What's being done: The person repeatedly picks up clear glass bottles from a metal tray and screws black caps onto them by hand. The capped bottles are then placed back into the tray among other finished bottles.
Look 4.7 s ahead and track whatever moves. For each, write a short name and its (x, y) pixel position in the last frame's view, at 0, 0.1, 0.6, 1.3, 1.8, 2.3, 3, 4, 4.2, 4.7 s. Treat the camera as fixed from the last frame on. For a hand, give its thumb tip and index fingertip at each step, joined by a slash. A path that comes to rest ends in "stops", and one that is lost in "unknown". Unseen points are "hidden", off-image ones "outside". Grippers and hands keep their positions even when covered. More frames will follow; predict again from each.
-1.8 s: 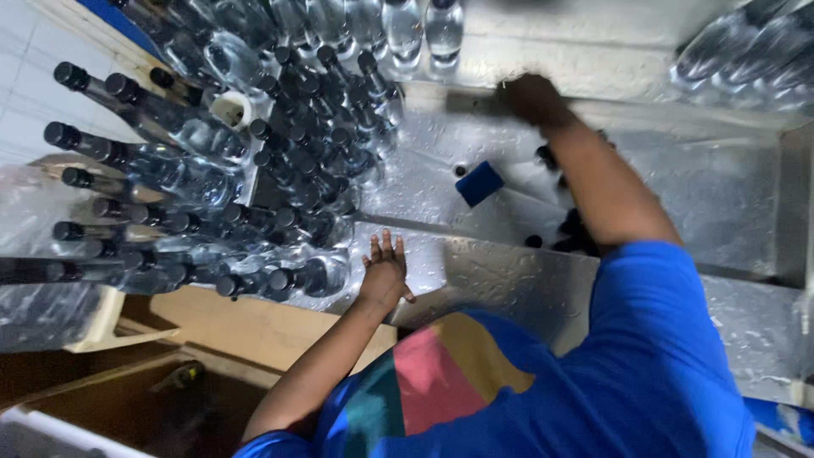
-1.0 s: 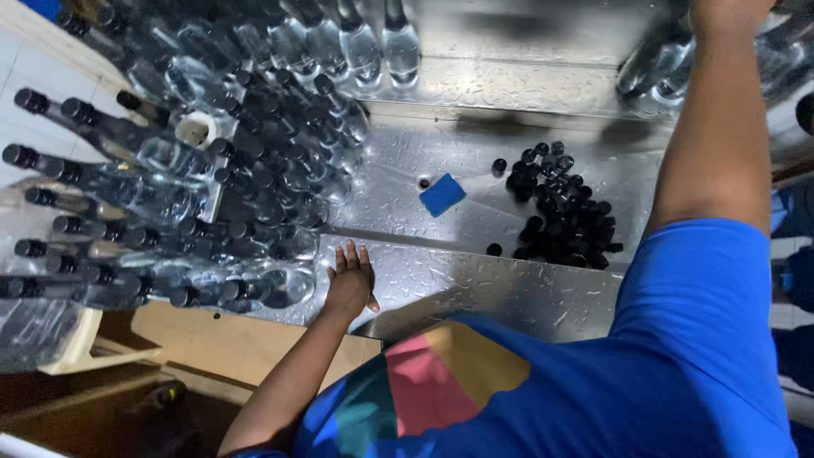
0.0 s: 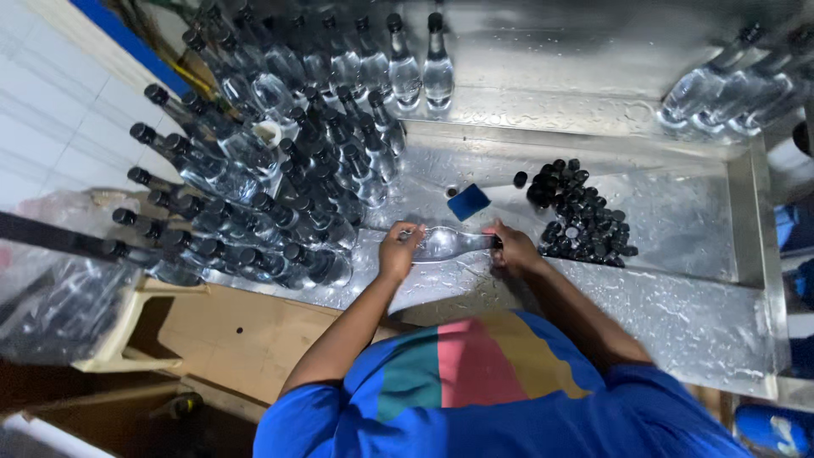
clear glass bottle: (445, 243) (439, 244) (433, 244) (423, 145) (416, 126) stops
clear glass bottle: (697, 89) (697, 89) (697, 89) (697, 89) (697, 89) (697, 89) (685, 51) (442, 240) (434, 239) (455, 264)
black bottle cap: (520, 179) (520, 179) (520, 179) (520, 179) (520, 179) hidden hidden (508, 238) (494, 241) (492, 263)
left hand: (432, 224)/(424, 224) (411, 220)/(412, 225) (404, 220)/(407, 235) (418, 263)/(402, 209) (424, 265)/(408, 218) (449, 256)/(435, 210) (471, 245)/(446, 219) (421, 226)/(412, 236) (400, 213)/(396, 241) (446, 300)/(442, 274)
right hand: (490, 215)/(492, 227) (494, 228)/(487, 214) (475, 248)/(496, 237) (404, 134)/(413, 137) (471, 115)/(466, 109) (667, 64)/(657, 69) (668, 78)/(663, 73) (502, 228)/(497, 228) (473, 251)/(483, 238) (480, 259)/(495, 280)

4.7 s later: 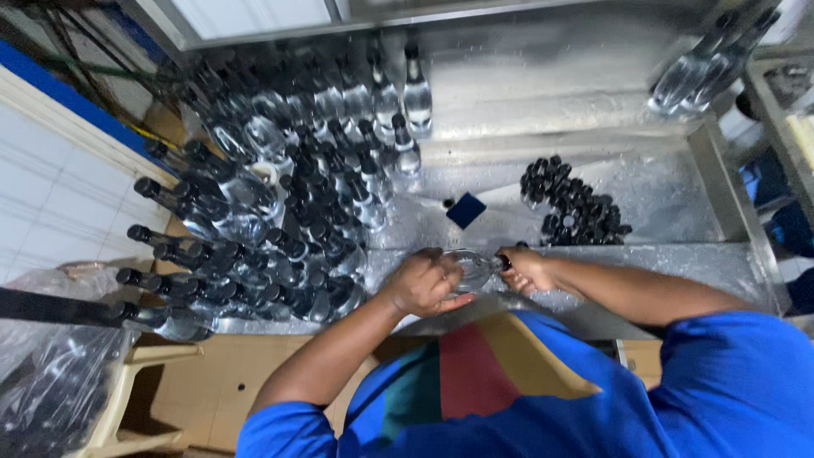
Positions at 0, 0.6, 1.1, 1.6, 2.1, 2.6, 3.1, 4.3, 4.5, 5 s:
clear glass bottle: (468, 270) (399, 183) (398, 168) stops
clear glass bottle: (683, 74) (683, 74) (683, 74) (690, 72) (683, 80) (484, 237) (444, 249) (436, 260) (416, 213) (401, 200)
black bottle cap: (504, 262) (387, 156) (388, 150) stops
black bottle cap: (521, 246) (519, 243) (517, 241) (526, 230) (537, 218) (550, 203) (510, 225) (472, 219) (413, 182) (395, 182)
left hand: (475, 301)/(467, 277) (438, 285)/(407, 237) (477, 273)/(450, 226) (467, 269)/(456, 232) (468, 268)/(453, 241) (439, 220)/(449, 241) (415, 232)/(417, 239) (418, 301)/(434, 303) (421, 288)/(420, 250) (433, 296)/(425, 255)
right hand: (492, 261)/(511, 277) (369, 166)/(380, 155) (507, 248)/(514, 248) outside (725, 21)/(731, 28) (543, 193)/(532, 189) (496, 229)/(520, 227) (462, 238)/(485, 251) (395, 192)/(406, 191) (407, 189)/(418, 173)

